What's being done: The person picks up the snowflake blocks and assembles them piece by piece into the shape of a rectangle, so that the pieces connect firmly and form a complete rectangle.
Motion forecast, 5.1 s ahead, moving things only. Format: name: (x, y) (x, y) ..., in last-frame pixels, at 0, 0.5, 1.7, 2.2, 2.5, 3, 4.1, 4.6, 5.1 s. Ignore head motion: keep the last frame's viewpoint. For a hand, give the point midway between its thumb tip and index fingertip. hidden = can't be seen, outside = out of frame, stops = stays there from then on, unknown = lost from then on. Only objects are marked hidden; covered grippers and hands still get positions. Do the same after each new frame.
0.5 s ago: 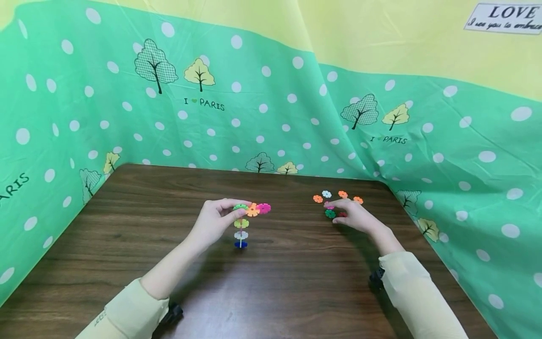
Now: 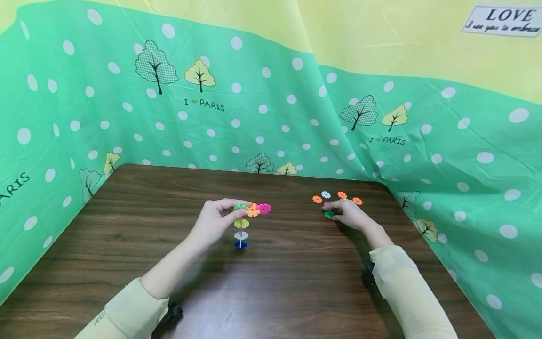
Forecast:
green snowflake block: (329, 215) (330, 213) (321, 202) (312, 195) (305, 194) (287, 200) (277, 210) (275, 212) (275, 214)
left hand: (257, 210) (256, 210) (256, 210) (256, 210) (256, 210) (257, 210) (257, 211) (263, 212) (267, 213)
right hand: (337, 215) (337, 214) (327, 204) (318, 197) (310, 196) (293, 201) (283, 208) (281, 209) (280, 212)

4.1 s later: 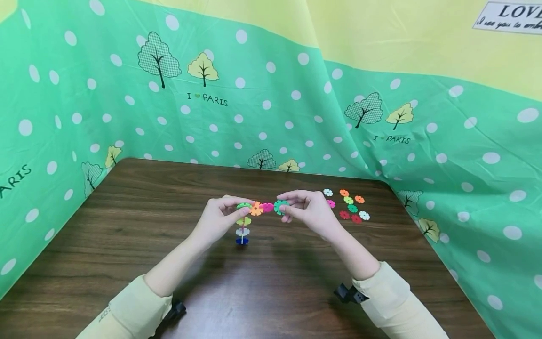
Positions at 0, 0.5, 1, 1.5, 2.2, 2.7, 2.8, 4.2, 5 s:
green snowflake block: (280, 207) (278, 209) (278, 212) (278, 214) (277, 213) (282, 212) (282, 213) (268, 208) (268, 212)
left hand: (260, 208) (266, 209) (270, 211) (270, 211) (274, 212) (276, 213) (276, 214) (260, 208) (261, 211)
right hand: (286, 205) (284, 207) (282, 209) (282, 210) (284, 210) (287, 208) (289, 208) (329, 195) (329, 197)

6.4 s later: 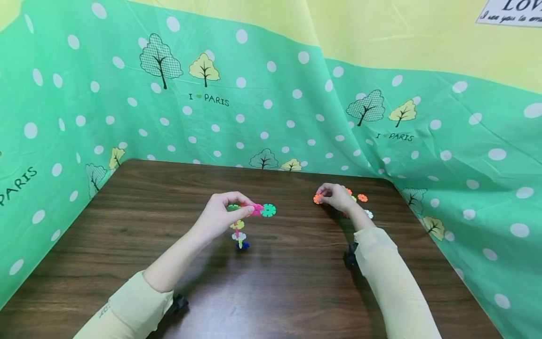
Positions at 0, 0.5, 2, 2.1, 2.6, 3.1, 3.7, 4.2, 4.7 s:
orange snowflake block: (318, 199) (315, 189) (290, 201) (287, 202) (282, 205) (282, 207) stops
right hand: (327, 198) (325, 189) (299, 202) (295, 204) (289, 208) (288, 209) (286, 212) (286, 211) (307, 197)

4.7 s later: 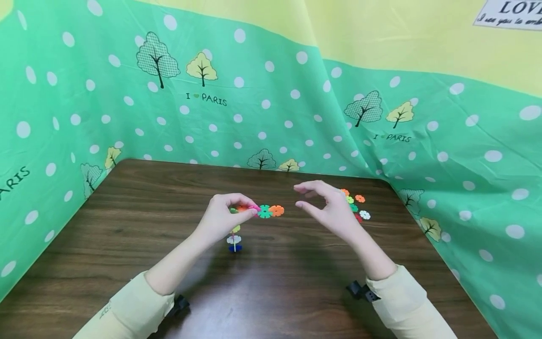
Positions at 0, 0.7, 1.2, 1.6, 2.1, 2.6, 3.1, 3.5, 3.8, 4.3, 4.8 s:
pink snowflake block: (331, 203) (331, 203) (331, 203) (331, 203) (330, 203) (331, 204) (331, 205) (330, 201) (328, 196) (323, 192) (315, 191)
right hand: (305, 198) (338, 190) (340, 194) (339, 197) (338, 203) (337, 204) (337, 206) (336, 202) (334, 198) (328, 192) (319, 191)

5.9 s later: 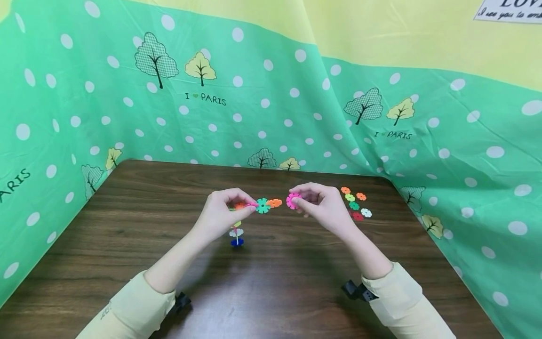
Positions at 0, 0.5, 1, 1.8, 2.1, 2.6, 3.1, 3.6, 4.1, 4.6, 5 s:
multicolored snowflake block assembly: (237, 224) (238, 225) (239, 225) (241, 224) (255, 223) (261, 235) (264, 241) stops
green snowflake block: (263, 205) (263, 206) (265, 208) (268, 205) (268, 198) (260, 211) (255, 224) (254, 230) hidden hidden hidden
orange snowflake block: (274, 203) (276, 204) (277, 206) (279, 203) (277, 192) (264, 202) (255, 216) (253, 222) stops
pink snowflake block: (293, 201) (288, 203) (288, 205) (290, 202) (296, 196) (286, 206) (277, 215) (267, 219) (265, 220) (264, 222) (264, 225)
left hand: (263, 208) (264, 209) (266, 210) (276, 206) (275, 199) (267, 212) (264, 225) stops
right hand: (300, 198) (295, 200) (293, 202) (297, 198) (303, 193) (293, 202) (283, 212) (273, 218) (272, 218) stops

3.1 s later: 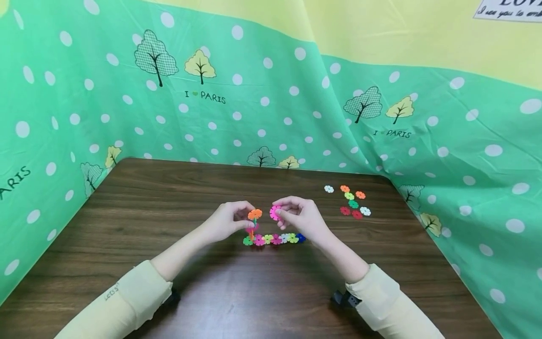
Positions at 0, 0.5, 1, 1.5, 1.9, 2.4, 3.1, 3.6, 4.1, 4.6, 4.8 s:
orange snowflake block: (255, 214) (253, 220) (255, 220) (255, 218) (254, 221) (256, 224) (252, 220) (245, 220) (238, 218) stops
pink snowflake block: (276, 213) (267, 217) (265, 218) (264, 220) (264, 222) (263, 226) (261, 221) (254, 222) stops
left hand: (264, 222) (262, 225) (264, 225) (263, 222) (264, 224) (265, 226) (262, 225) (254, 225) stops
right hand: (283, 209) (273, 216) (271, 216) (271, 218) (270, 220) (270, 222) (300, 208) (337, 200) (353, 206) stops

